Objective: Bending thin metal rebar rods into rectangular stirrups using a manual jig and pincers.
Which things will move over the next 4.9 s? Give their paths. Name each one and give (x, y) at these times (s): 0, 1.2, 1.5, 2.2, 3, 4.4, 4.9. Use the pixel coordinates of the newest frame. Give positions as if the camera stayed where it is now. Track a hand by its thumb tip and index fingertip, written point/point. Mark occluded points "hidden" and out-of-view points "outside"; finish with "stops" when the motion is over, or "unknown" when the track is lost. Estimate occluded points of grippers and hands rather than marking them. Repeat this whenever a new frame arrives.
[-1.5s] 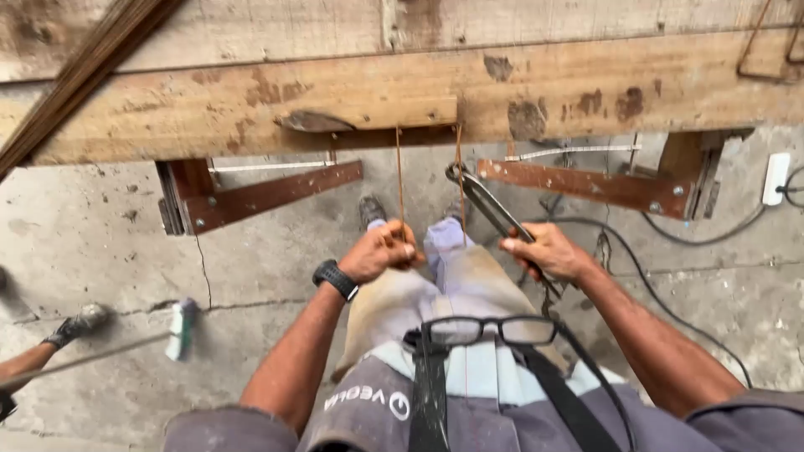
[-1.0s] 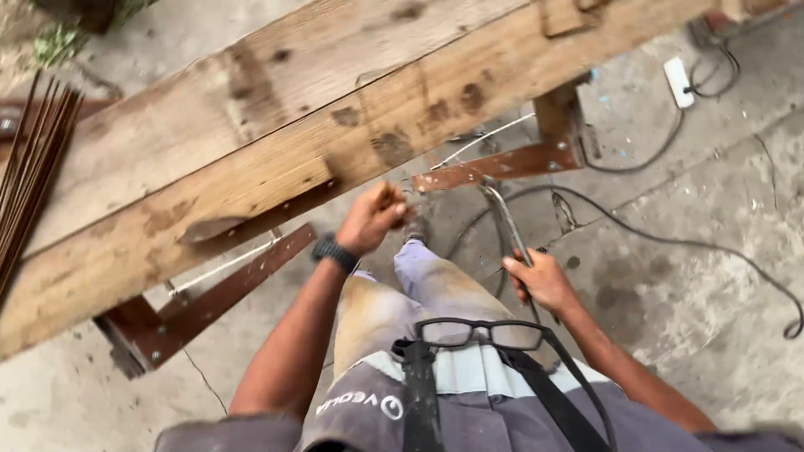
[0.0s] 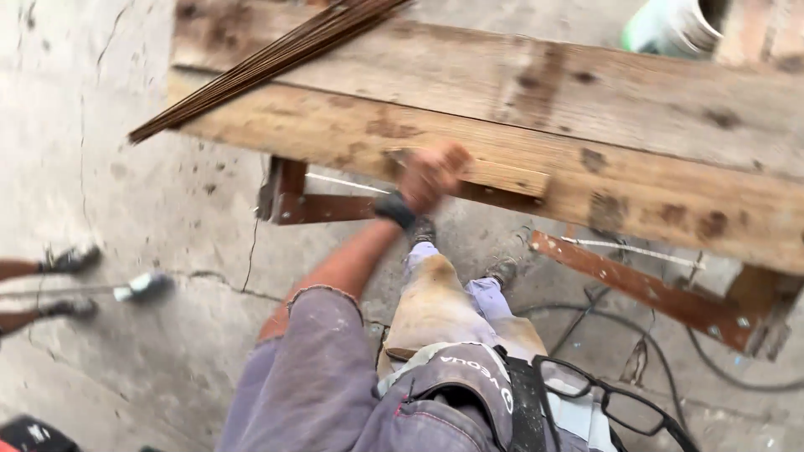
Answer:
long steel pincers: hidden (573, 353) (585, 289) (572, 254) (594, 257) (488, 243) (508, 263)
thin rusty rebar rod: hidden (270, 30) (350, 128) (386, 157) stops
left hand: (463, 162)/(467, 162) (285, 20)/(284, 22) (401, 142)/(404, 139) (406, 175)/(401, 161) (384, 164)/(383, 145) (392, 165)/(389, 144) (397, 168)/(401, 143)
right hand: (594, 434)/(596, 437) (571, 388)/(571, 402) (566, 313)/(558, 323) (567, 278)/(562, 282) (616, 272)/(595, 267) (442, 247)/(448, 249) (492, 274)/(482, 276)

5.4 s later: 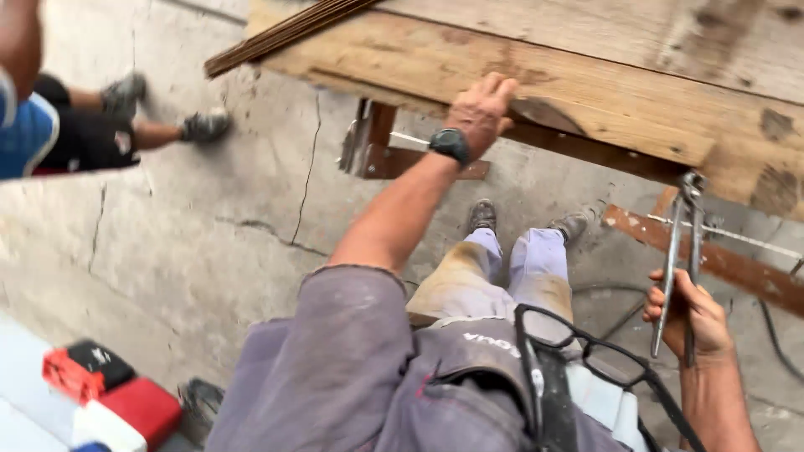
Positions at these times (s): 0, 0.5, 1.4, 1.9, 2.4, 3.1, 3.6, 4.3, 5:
long steel pincers: (681, 261) (765, 265) (738, 155) outside outside outside outside (771, 228) (740, 217)
thin rusty rebar rod: (502, 119) (498, 100) (647, 98) (661, 179) (722, 171) (736, 174) (768, 181) (764, 185) (745, 182)
left hand: (507, 126)/(513, 86) (524, 95)/(520, 96) (608, 157)/(625, 114) (517, 123)/(525, 128) (547, 124)/(550, 143) (540, 123)/(543, 143) (547, 130)/(552, 151) (541, 132)/(545, 155) (534, 134)/(539, 158)
right hand: (682, 272)/(653, 275) (762, 285)/(727, 257) (677, 195)/(675, 205) (798, 244)/outside outside (803, 191)/outside (798, 191)/outside outside/(767, 245) (768, 250)/(767, 274)

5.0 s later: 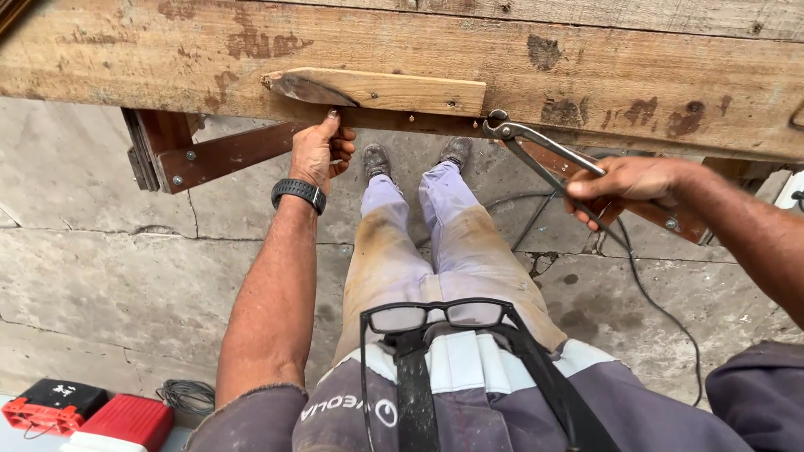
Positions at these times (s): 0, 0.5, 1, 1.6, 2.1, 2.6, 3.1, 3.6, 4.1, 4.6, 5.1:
long steel pincers: (546, 159) (486, 195) (436, 188) (437, 187) (486, 198) (500, 198) (518, 212) (536, 99) (561, 82) (583, 169) (552, 174)
thin rusty rebar rod: (540, 126) (497, 139) (479, 147) (479, 147) (480, 144) (483, 143) (494, 136) (463, 125) (484, 115) stops
left hand: (334, 111)/(350, 134) (342, 108)/(360, 131) (341, 102)/(357, 127) (342, 102)/(359, 127) (342, 101)/(360, 124) (344, 102)/(359, 125) (314, 102)/(351, 136) (390, 135)/(408, 148) (413, 126)/(419, 156) stops
right hand: (569, 191)/(574, 212) (451, 242)/(458, 241) (389, 205)/(394, 203) (406, 206)/(398, 193) (458, 223)/(460, 223) (473, 224)/(474, 227) (481, 243)/(482, 243) (552, 154)/(552, 164) (562, 121)/(572, 120) (597, 214)/(585, 214) (589, 207)/(561, 200)

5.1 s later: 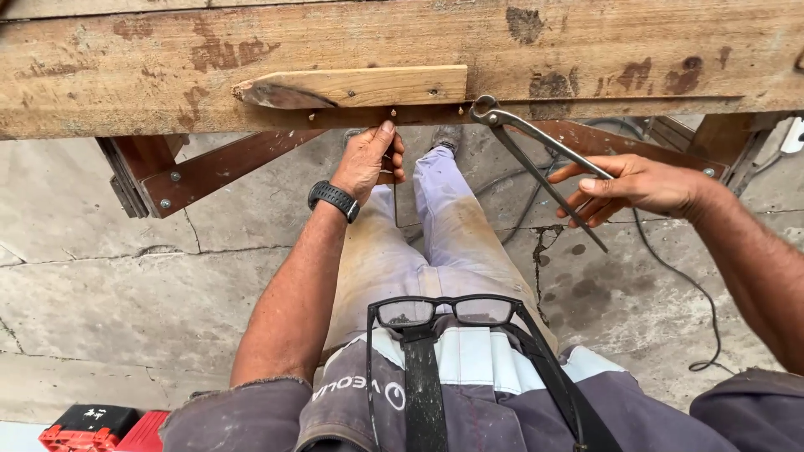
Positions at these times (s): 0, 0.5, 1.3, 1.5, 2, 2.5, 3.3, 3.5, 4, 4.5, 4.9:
long steel pincers: (540, 157) (549, 145) (442, 184) (429, 182) (416, 172) (420, 177) (464, 195) (512, 196) (483, 197) (480, 200) (524, 208)
thin rusty rebar rod: (467, 103) (462, 105) (442, 144) (437, 150) (427, 158) (425, 166) (427, 166) (427, 178) (423, 173) (420, 167) (437, 177)
left hand: (391, 122)/(399, 149) (391, 124)/(399, 150) (394, 117)/(404, 146) (393, 118)/(405, 145) (393, 116)/(405, 143) (392, 125)/(405, 155) (399, 143)/(410, 176) (401, 146)/(410, 185) (396, 144)/(397, 190) (398, 144)/(407, 185) (408, 170)/(413, 183)
right hand: (582, 188)/(553, 181) (586, 164)/(588, 196) (405, 236)/(404, 234) (385, 224)/(384, 223) (366, 206)/(365, 205) (375, 211)/(374, 206) (414, 248)/(407, 220) (477, 235)/(474, 232) (449, 223)/(450, 225) (443, 224)/(441, 227) (484, 245)/(485, 248)

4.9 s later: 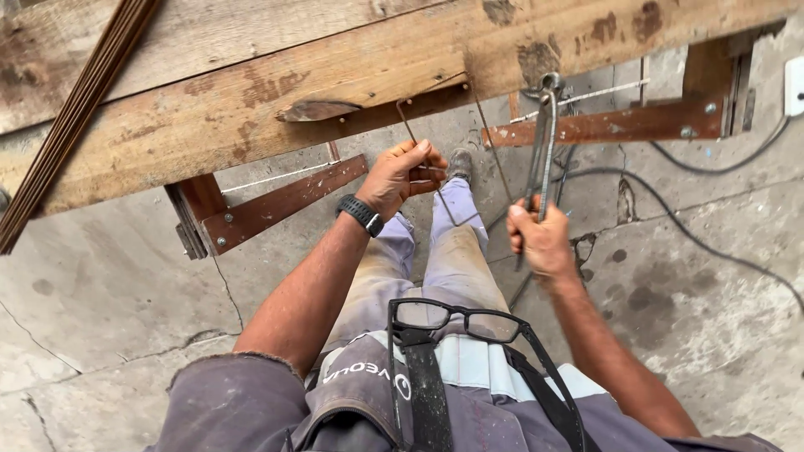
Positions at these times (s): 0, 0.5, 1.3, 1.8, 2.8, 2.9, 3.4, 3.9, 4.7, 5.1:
long steel pincers: (541, 161) (489, 30) (551, 94) (546, 113) (511, 148) (495, 158) (452, 164) (436, 161) (517, 119) (521, 97)
thin rusty rebar rod: (455, 148) (404, 132) (410, 132) (411, 137) (413, 132) (414, 133) (411, 134) (408, 133) (412, 137) (417, 127)
left hand: (428, 140)/(435, 156) (332, 141)/(353, 161) (340, 131)/(358, 157) (336, 133)/(355, 161) (336, 131)/(357, 163) (338, 131)/(358, 162) (336, 128)/(357, 160) (334, 127)/(355, 159) (339, 129)/(361, 154) (340, 134)/(354, 146)
right hand: (514, 207)/(515, 210) (506, 75)/(513, 75) (573, 119)/(561, 124) (586, 121)/(560, 134) (521, 207)/(526, 205) (491, 217)/(492, 215) (417, 212)/(419, 208) (394, 199)/(398, 196) (500, 167)/(502, 164) (499, 144)/(501, 139)

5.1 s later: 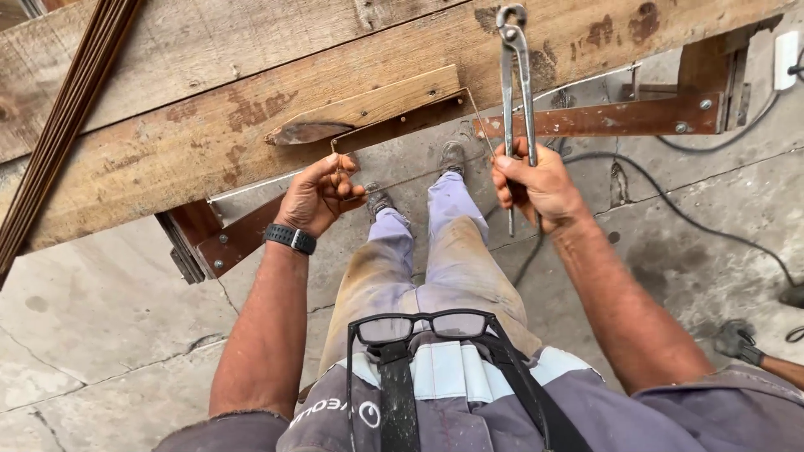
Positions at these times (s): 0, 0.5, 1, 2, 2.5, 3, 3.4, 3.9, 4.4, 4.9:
long steel pincers: (518, 110) (450, 96) (452, 55) (469, 50) (555, 114) (548, 115) (547, 115) (479, 173) (431, 174) (458, 172)
thin rusty rebar rod: (412, 144) (389, 153) (452, 161) (447, 166) stops
left hand: (333, 154)/(349, 164) (320, 167)/(323, 160) (410, 126)/(426, 149) (404, 127)/(417, 153) (400, 127)/(418, 147) (400, 128)/(419, 147) (400, 129)/(419, 148) (401, 128)/(421, 147) (401, 128)/(418, 152) (434, 190)/(435, 196)
right hand: (497, 159)/(498, 153) (465, 159)/(463, 154) (500, 91)/(504, 91) (474, 97)/(493, 82) (588, 127)/(562, 130) (583, 118)/(562, 131) (573, 127)/(589, 145) (465, 233)/(469, 228) (386, 211)/(393, 206) (443, 228)/(433, 219)

